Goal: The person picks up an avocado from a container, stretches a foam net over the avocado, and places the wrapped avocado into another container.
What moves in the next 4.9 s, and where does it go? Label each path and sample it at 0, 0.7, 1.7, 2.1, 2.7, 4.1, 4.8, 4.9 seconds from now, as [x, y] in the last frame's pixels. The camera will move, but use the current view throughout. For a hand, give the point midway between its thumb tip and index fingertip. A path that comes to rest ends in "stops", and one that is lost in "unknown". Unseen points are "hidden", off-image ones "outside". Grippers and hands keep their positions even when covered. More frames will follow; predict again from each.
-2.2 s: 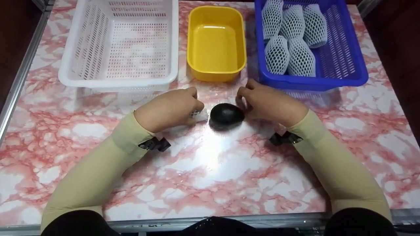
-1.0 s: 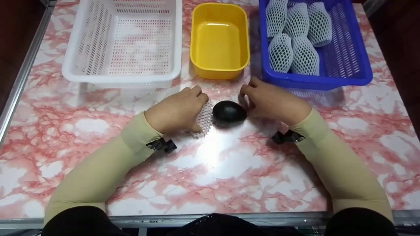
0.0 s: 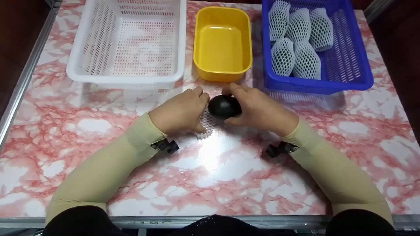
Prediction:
white foam net sleeve: [206, 122] [204, 115] [209, 108] [212, 107] [214, 107] [220, 107] [224, 109] [227, 110]
left hand: [208, 116] [203, 115] [204, 113] [211, 112] [216, 109] [226, 110] stops
right hand: [227, 107] [221, 112] [229, 106] [229, 106] [229, 106] [234, 103] [246, 87] [244, 85]

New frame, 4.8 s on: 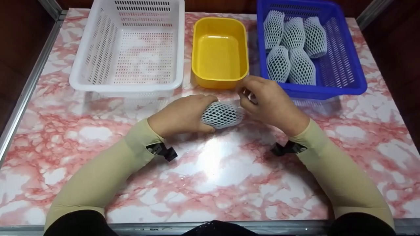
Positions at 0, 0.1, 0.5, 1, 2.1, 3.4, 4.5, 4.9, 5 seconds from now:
dark avocado: [219, 115] [223, 116] [219, 119] [220, 120] [234, 91] [224, 102] [249, 78] [325, 34] [333, 37]
white foam net sleeve: [222, 115] [225, 116] [219, 119] [218, 120] [233, 91] [221, 101] [246, 76] [325, 33] [333, 36]
left hand: [220, 115] [222, 117] [214, 118] [200, 120] stops
right hand: [243, 93] [241, 92] [224, 110] [219, 120] [234, 81] [225, 102] [254, 77] [329, 33] [339, 36]

